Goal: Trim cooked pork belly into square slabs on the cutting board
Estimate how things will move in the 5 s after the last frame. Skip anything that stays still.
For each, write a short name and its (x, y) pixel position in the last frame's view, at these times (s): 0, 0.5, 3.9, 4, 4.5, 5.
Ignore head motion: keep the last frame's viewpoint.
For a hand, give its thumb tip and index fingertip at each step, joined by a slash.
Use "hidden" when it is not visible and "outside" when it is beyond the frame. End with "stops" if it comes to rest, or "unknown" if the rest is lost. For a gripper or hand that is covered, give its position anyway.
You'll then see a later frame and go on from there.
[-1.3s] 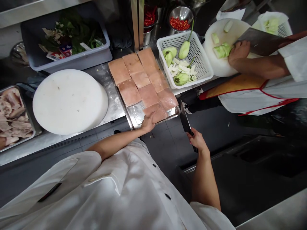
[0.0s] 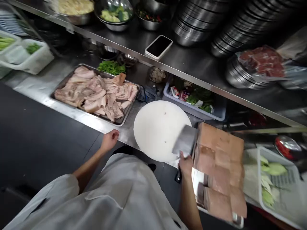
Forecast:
steel cleaver with black handle: (185, 142) (192, 136) (171, 134) (159, 132) (163, 126) (164, 133)
left hand: (117, 135)/(120, 133) (121, 118)/(123, 117) (132, 120)/(134, 118) (133, 115)/(134, 115) (133, 105)/(134, 106) (149, 97)/(149, 93)
right hand: (171, 146)/(174, 153) (184, 137)/(183, 143) (171, 144)/(174, 150) (164, 143)/(169, 147) (169, 136)/(172, 140) (171, 142)/(175, 144)

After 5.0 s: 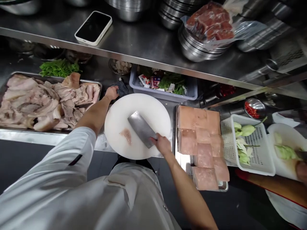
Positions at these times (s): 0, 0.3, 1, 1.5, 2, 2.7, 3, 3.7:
steel cleaver with black handle: (142, 129) (141, 118) (129, 121) (142, 133) (122, 149) (160, 96) (184, 92) (189, 148)
blue and gray cloth: (120, 88) (88, 102) (100, 144) (102, 148) outside (82, 194) (117, 144) (118, 108)
small clump of pork scraps: (126, 135) (126, 135) (126, 135) (126, 135) (118, 140) (151, 85) hidden hidden
left hand: (119, 94)/(119, 90) (80, 111)/(76, 106) (108, 126)/(105, 119) (103, 154)/(105, 145) (77, 224)/(78, 225) (77, 200)/(77, 194) (123, 156)/(117, 141) (125, 94)/(126, 92)
right hand: (151, 138)/(157, 137) (151, 122)/(156, 122) (141, 120)/(147, 117) (153, 141)/(159, 142) (125, 157)/(131, 162) (161, 102)/(165, 105) (184, 99)/(188, 102) (187, 165)/(191, 172)

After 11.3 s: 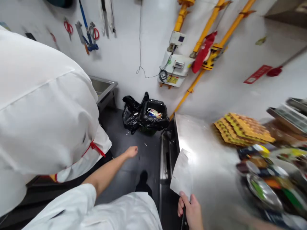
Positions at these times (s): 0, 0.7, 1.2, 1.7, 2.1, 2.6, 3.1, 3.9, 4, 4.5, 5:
steel cleaver with black handle: (182, 174) (138, 87) (120, 78) (106, 76) (88, 78) (83, 84) (84, 86) (86, 85) (82, 84) (87, 86) (80, 84)
clear plastic container of white cubes: hidden (90, 80) (82, 84) (83, 90) (92, 96) (96, 94) stops
left hand: (142, 151)/(141, 148) (110, 98)/(111, 98) (88, 94)/(87, 94) (93, 96)/(92, 98) (99, 99)/(101, 101) (99, 95)/(99, 95) (77, 78)/(75, 77) (82, 85)/(78, 86) (87, 83)/(83, 83) (80, 87)/(78, 88) (86, 87)/(84, 84)
right hand: (180, 190)/(186, 200) (140, 90)/(143, 93) (121, 79)/(124, 81) (108, 76)/(111, 77) (91, 79)/(93, 79) (85, 86)/(86, 85) (85, 87)/(86, 87) (91, 86)/(91, 86) (90, 85)/(90, 85) (95, 85)/(94, 86) (91, 83)/(91, 84)

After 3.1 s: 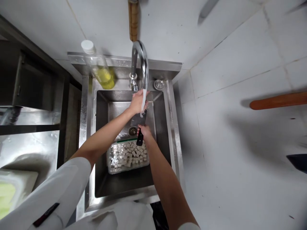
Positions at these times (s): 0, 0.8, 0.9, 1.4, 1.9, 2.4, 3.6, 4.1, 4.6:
steel cleaver with black handle: (140, 119) (145, 123) (142, 115) (143, 124) (138, 114) (153, 125) (171, 142) (168, 156) (164, 153)
clear plastic container of white cubes: (128, 156) (128, 156) (128, 156) (128, 156) (128, 156) (128, 156) (130, 155) (133, 124) hidden
left hand: (147, 101)/(149, 94) (143, 111)/(140, 103) (150, 119)/(149, 109) (132, 116)/(132, 110) (139, 125)/(147, 115) (138, 116)/(135, 117) (129, 143)/(130, 142) (132, 114)/(131, 113) unknown
right hand: (137, 124)/(139, 125) (145, 136)/(145, 134) (144, 136)/(144, 134) (150, 142)/(149, 138) (151, 133)/(151, 131) (162, 148)/(162, 147) (166, 171)/(167, 176) (163, 178)/(164, 182) (161, 179)/(161, 183)

